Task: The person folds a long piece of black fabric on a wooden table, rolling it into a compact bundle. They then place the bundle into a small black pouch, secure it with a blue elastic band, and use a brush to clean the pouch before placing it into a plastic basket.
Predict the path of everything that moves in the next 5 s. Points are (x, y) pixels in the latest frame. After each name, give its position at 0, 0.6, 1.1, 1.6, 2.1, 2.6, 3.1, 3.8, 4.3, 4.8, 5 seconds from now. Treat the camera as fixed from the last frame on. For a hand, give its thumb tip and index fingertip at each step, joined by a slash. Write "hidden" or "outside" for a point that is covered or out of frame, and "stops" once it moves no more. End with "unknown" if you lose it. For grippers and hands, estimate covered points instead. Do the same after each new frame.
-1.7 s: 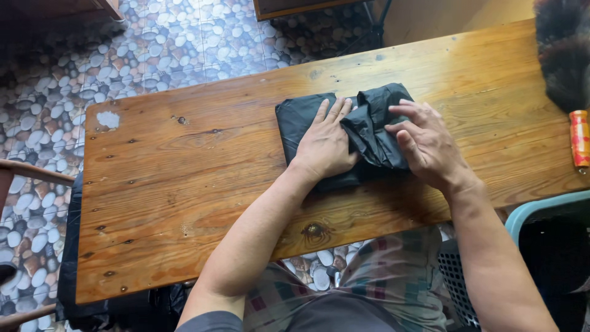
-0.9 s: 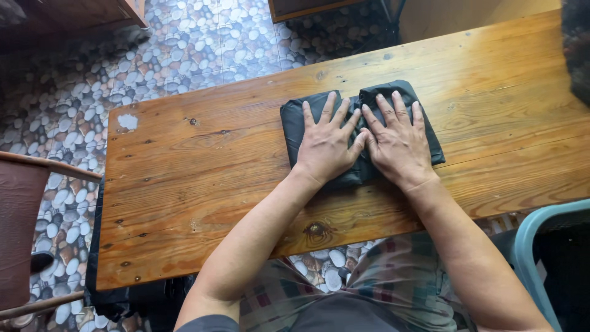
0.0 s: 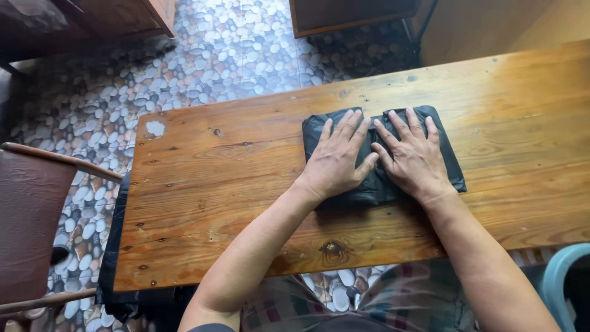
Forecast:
folded black fabric bundle: (380, 157) (380, 156) (381, 158) (382, 154) (386, 151) (384, 145) (352, 152) (335, 157) (348, 152) (343, 163) (339, 168)
left hand: (376, 157)/(368, 119) (377, 161)/(379, 135) (379, 165)/(382, 138) (380, 162)/(385, 139) (380, 163)/(379, 133) (377, 166)/(360, 133) (335, 135)/(342, 130) (317, 129)/(290, 126) (335, 172)/(295, 113) (335, 178)/(299, 141) (337, 182)/(304, 143)
right hand: (372, 146)/(376, 122) (373, 146)/(370, 126) (381, 148)/(387, 112) (438, 145)/(465, 131) (439, 157)/(455, 148) (399, 163)/(432, 146) (373, 185)/(380, 147) (362, 178)/(366, 138) (365, 165)/(383, 123) (356, 187)/(385, 143) (343, 184)/(351, 145)

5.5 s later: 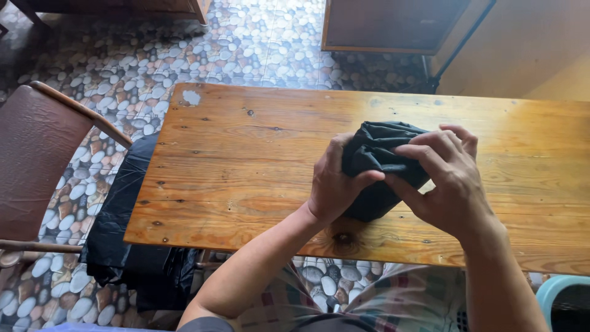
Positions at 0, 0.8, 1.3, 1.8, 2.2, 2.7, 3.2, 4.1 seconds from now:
folded black fabric bundle: (383, 168) (392, 171) (383, 178) (380, 172) (389, 172) (380, 179) (375, 174) (370, 168)
left hand: (380, 176)/(354, 138) (400, 172)/(373, 140) (396, 161)/(377, 138) (413, 137)/(378, 125) (398, 158)/(363, 148) (391, 153)/(381, 130) (388, 164)/(367, 135) (364, 135)/(324, 118)
right hand: (386, 175)/(400, 152) (405, 167)/(402, 156) (410, 139)/(403, 127) (432, 115)/(418, 140) (436, 120)/(430, 130) (376, 142)/(385, 140) (372, 131)/(383, 142) (384, 129)/(394, 136)

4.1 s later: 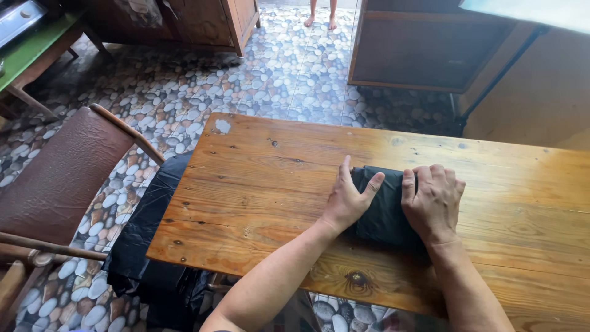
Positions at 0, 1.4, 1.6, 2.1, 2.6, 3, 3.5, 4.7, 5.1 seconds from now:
folded black fabric bundle: (389, 208) (391, 203) (393, 192) (391, 186) (395, 186) (387, 190) (370, 189) (373, 194) (394, 185)
left hand: (384, 177)/(346, 156) (383, 183)/(374, 185) (373, 175)/(367, 174) (372, 167)/(362, 169) (369, 160)/(359, 155) (358, 158)/(345, 165) (357, 153)/(344, 165) (356, 152)/(348, 163) (391, 186)/(370, 174)
right hand: (405, 172)/(415, 179) (423, 169)/(425, 158) (439, 164)/(458, 154) (441, 159)/(431, 159) (442, 163)/(441, 175) (433, 166)/(433, 178) (370, 172)/(384, 147) (367, 154)/(381, 164) (399, 149)/(412, 154)

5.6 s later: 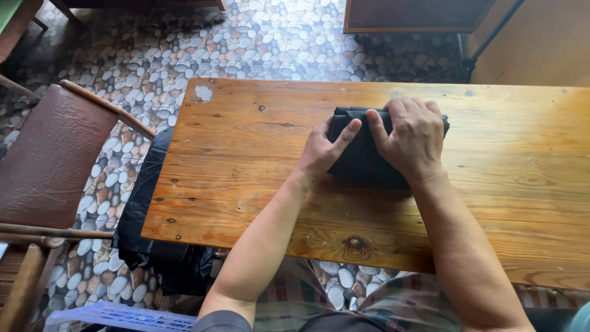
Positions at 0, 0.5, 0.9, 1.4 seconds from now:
left hand: (365, 122)/(359, 126) (365, 123)/(361, 122) (349, 114)/(351, 132) (358, 120)/(349, 129)
right hand: (367, 114)/(387, 113) (369, 116)/(381, 115) (366, 115)/(381, 122) (362, 119)/(378, 123)

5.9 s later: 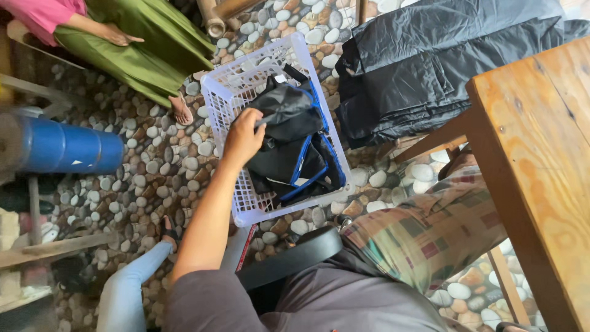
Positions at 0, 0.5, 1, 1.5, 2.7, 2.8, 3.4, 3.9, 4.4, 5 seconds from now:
black pouch with blue zipper trim: (288, 113) (276, 134) (275, 126) outside outside outside outside outside outside outside
left hand: (265, 127)/(260, 123) (252, 129)/(248, 122) (252, 105)/(249, 101) outside outside outside outside outside outside outside

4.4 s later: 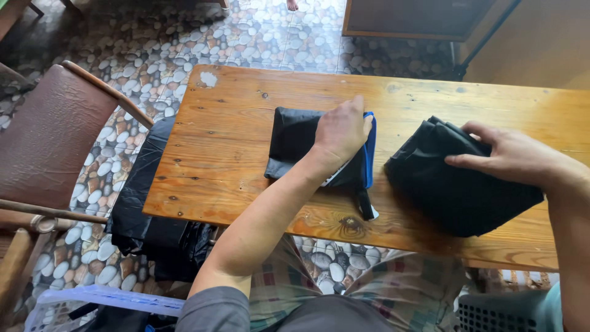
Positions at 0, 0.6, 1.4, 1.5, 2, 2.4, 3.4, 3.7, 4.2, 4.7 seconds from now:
folded black fabric bundle: (459, 180) (435, 156) (404, 161) (402, 161) (395, 163) (391, 155) (362, 146) (361, 142) (363, 149) (375, 139)
black pouch with blue zipper trim: (312, 146) (319, 126) (303, 103) (301, 103) (302, 95) (306, 71) (312, 50) (310, 48) (323, 49) (305, 83)
left hand: (370, 117)/(359, 116) (382, 108)/(376, 111) (359, 105)/(360, 103) (355, 105)/(356, 103) (367, 114)/(363, 108) (386, 112)/(382, 97) (335, 121)/(325, 107) (337, 122)/(322, 109) (342, 125)/(327, 112) (345, 130)/(329, 110)
right hand: (449, 160)/(454, 148) (436, 150)/(439, 120) (387, 149)/(388, 114) (382, 147)/(383, 115) (374, 141)/(372, 113) (380, 125)/(382, 86) (366, 113)/(383, 86) (362, 113)/(385, 80) (362, 139)/(374, 108) (371, 137)/(382, 118)

